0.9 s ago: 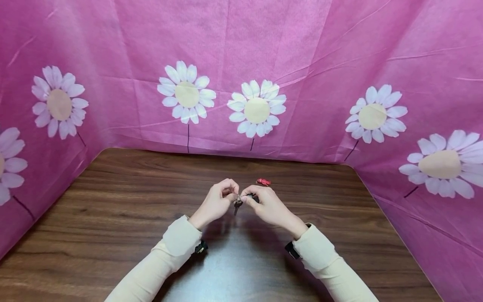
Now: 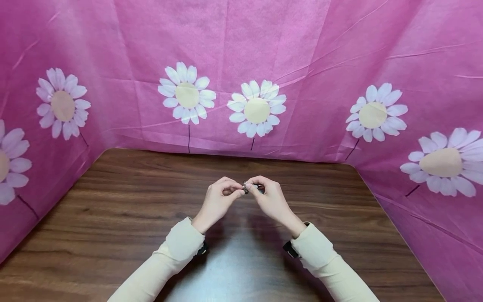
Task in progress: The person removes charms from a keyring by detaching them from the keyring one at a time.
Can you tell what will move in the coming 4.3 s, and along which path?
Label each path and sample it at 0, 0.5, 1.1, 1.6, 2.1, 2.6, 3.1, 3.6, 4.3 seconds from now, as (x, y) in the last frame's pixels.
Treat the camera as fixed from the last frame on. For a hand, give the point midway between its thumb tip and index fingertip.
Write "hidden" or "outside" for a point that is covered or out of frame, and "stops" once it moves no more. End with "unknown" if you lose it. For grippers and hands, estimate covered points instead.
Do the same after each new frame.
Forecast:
left hand: (248, 191) (248, 191) (244, 191) (243, 191) (240, 188) (238, 188) (241, 187) (248, 191) (245, 190)
right hand: (250, 186) (250, 191) (252, 196) (249, 197) (250, 191) stops

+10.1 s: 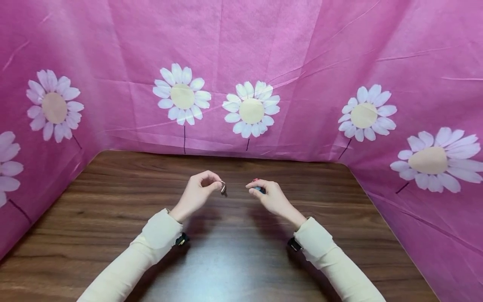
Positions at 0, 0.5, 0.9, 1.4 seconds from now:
silver key on a keyring: (223, 189) (213, 188) (222, 198) (219, 196)
blue charm with gold clasp: (260, 189) (268, 182) (261, 186) (263, 191)
left hand: (225, 184) (216, 185) (224, 192) (219, 191)
right hand: (253, 190) (266, 183) (259, 188) (263, 193)

